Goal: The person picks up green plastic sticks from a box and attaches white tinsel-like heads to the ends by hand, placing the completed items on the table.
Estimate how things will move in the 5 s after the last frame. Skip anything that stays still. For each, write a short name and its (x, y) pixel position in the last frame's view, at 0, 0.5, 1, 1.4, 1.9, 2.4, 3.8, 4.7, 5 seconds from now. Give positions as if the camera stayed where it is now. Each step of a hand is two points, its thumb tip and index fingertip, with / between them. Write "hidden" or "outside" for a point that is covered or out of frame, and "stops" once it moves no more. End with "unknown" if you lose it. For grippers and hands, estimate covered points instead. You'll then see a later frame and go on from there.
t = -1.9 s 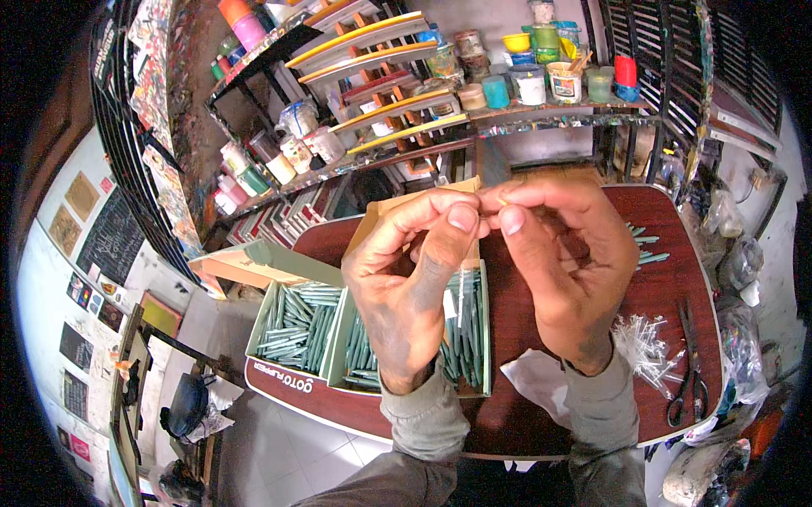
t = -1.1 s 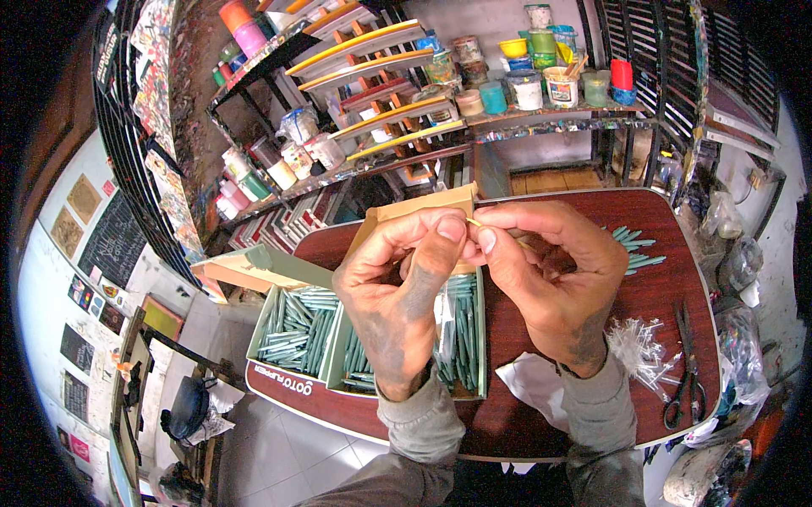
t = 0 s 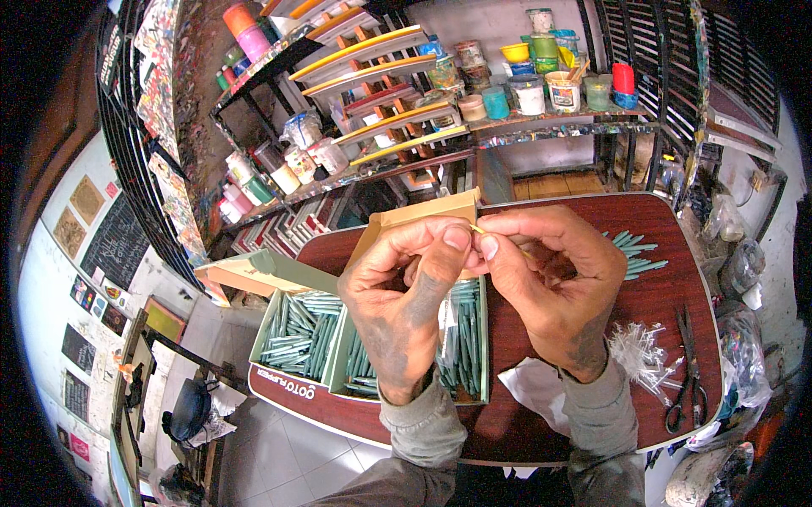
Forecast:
wooden toothpick: (482, 232) (483, 232) (487, 237) (485, 234) (484, 232) (485, 232) hidden (530, 257) (517, 249)
left hand: (454, 230)/(461, 226) (454, 229)/(461, 227) (453, 233)/(454, 225) (453, 233)/(459, 225) (453, 232)/(462, 224) (452, 231)/(459, 225) (471, 237)/(466, 220) (491, 270)/(490, 244) (467, 252)/(461, 233)
right hand: (495, 248)/(490, 226) (493, 250)/(491, 227) (495, 249)/(488, 230) (493, 247)/(490, 229) (492, 248)/(489, 228) (493, 247)/(486, 228) (510, 228)/(498, 214) (513, 266)/(516, 250) (509, 261)/(509, 239)

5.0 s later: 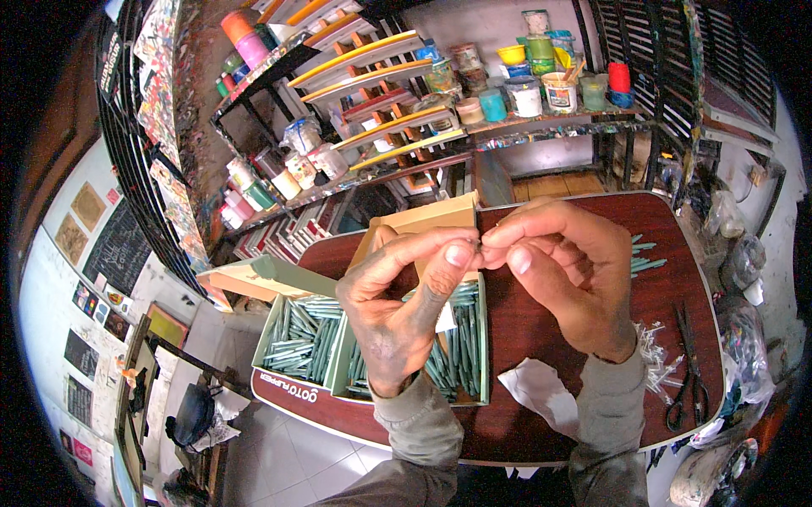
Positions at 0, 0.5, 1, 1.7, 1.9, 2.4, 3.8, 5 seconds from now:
wooden toothpick: (510, 250) (485, 237) (483, 238) (483, 238) (482, 238) (484, 241) (498, 234) (501, 240)
left hand: (461, 253)/(455, 235) (449, 243)/(438, 225) (453, 245)/(443, 227) (451, 245)/(444, 229) (451, 245)/(444, 230) (461, 248)/(452, 230) (460, 243)/(451, 224) (467, 245)/(458, 227)
right hand: (502, 261)/(501, 240) (493, 248)/(488, 230) (491, 250)/(487, 227) (491, 253)/(485, 233) (488, 252)/(483, 232) (495, 249)/(488, 233) (503, 245)/(507, 223) (497, 246)/(496, 227)

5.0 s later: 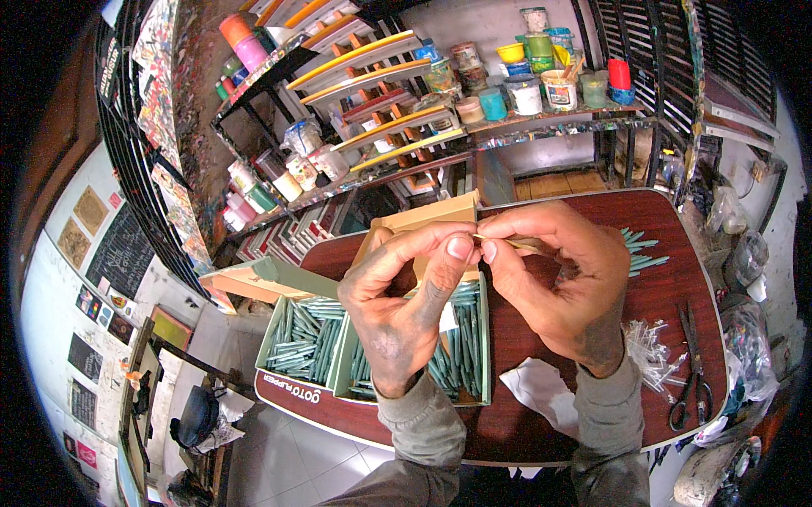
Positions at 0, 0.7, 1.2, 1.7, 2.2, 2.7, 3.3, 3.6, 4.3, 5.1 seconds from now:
left hand: (463, 246)/(454, 228) (459, 246)/(452, 228) (460, 248)/(452, 228) (463, 249)/(458, 235) (469, 253)/(461, 235) (475, 255)/(467, 235) (471, 256)/(465, 233) (468, 251)/(456, 228) (469, 265)/(453, 237) (475, 255)/(461, 233)
right hand: (493, 247)/(492, 228) (494, 247)/(488, 229) (494, 245)/(485, 227) (493, 248)/(489, 230) (497, 254)/(499, 240) (502, 258)/(505, 246) (497, 261)/(500, 240) (494, 256)/(491, 242) (489, 267)/(494, 246) (494, 250)/(500, 234)

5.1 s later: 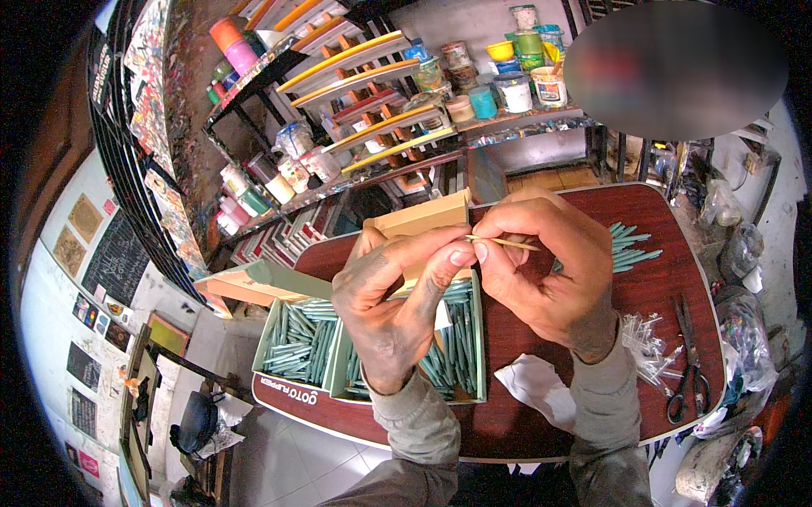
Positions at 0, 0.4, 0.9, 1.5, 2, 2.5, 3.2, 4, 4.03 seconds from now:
wooden toothpick: (500, 241) (503, 236) (514, 304) (538, 347) stops
clear plastic sleeve with white strip: (447, 317) (450, 313) (453, 281) (583, 342) (619, 423) (722, 479) hidden hidden hidden
left hand: (464, 252)/(449, 231) (464, 260)/(452, 235) (443, 260)/(431, 232) (583, 328)/(577, 291) (600, 443)/(602, 429) (617, 478)/(626, 457) (622, 455)/(631, 445) (583, 452)/(584, 444) (584, 460)/(585, 453)
right hand: (482, 246)/(488, 230) (491, 243)/(496, 229) (520, 308)/(523, 309) (614, 368)/(630, 279) (626, 440)/(644, 422) unknown

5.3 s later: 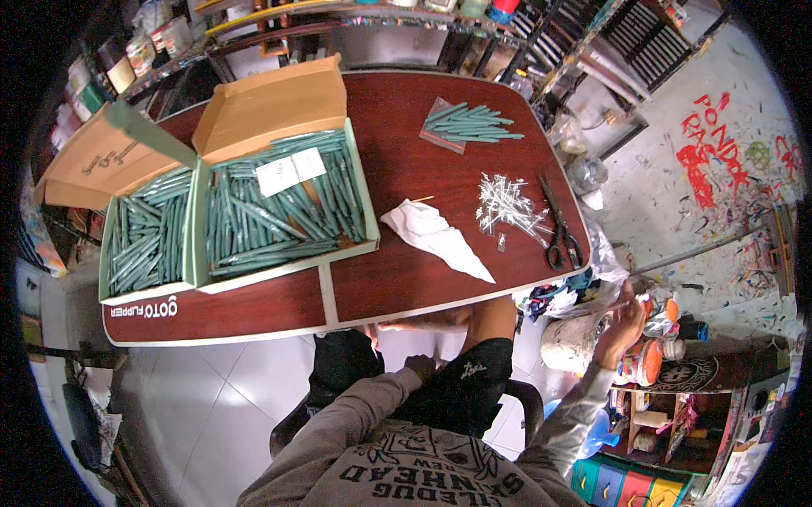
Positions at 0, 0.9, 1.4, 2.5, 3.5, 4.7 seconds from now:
green plastic stick: hidden hidden hidden (407, 172) (469, 211) (460, 218)
left hand: (438, 368)/(430, 368) outside (486, 307)/(487, 290) (368, 200)/(363, 190) (450, 163)/(464, 167) (445, 180)/(438, 167)
right hand: (637, 301)/(631, 285) (567, 355)/(565, 354) (548, 366)/(546, 365) (661, 325)/(662, 314) (551, 241)/(548, 237) (535, 239)/(537, 237)

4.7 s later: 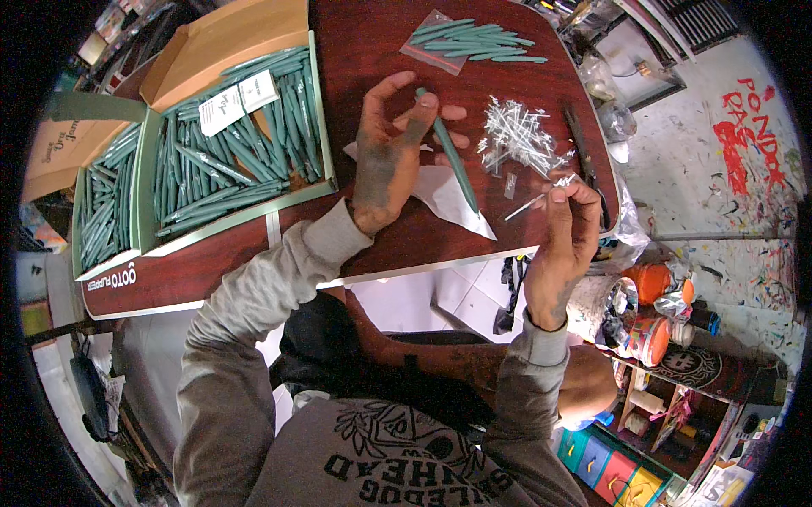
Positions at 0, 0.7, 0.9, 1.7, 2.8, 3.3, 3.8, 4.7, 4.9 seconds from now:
clear plastic sleeve with white strip: (535, 200) (536, 201) (593, 204) (662, 229) (625, 209) (637, 213) (620, 208) (589, 199) (539, 192)
green plastic stick: (449, 151) (465, 189) (423, 135) hidden (348, 101) stops
green plastic stick: hidden hidden hidden (460, 30) (526, 267) (538, 238) (466, 226) (482, 145) (431, 136)
left hand: (430, 98)/(425, 84) (450, 135)/(449, 124) (423, 75)/(434, 70) (447, 49)/(443, 40) (508, 288)/(478, 301) (511, 276)/(507, 260) (498, 246)/(505, 222) (455, 107)/(474, 120) (439, 88)/(466, 109)
right hand: (556, 190)/(558, 188) (545, 211)/(561, 206) (613, 215)/(618, 215) (679, 236)/(676, 233) (630, 210)/(631, 203) (638, 222)/(635, 215) (585, 209)/(589, 198) (584, 195)/(582, 188) (562, 187)/(560, 183)

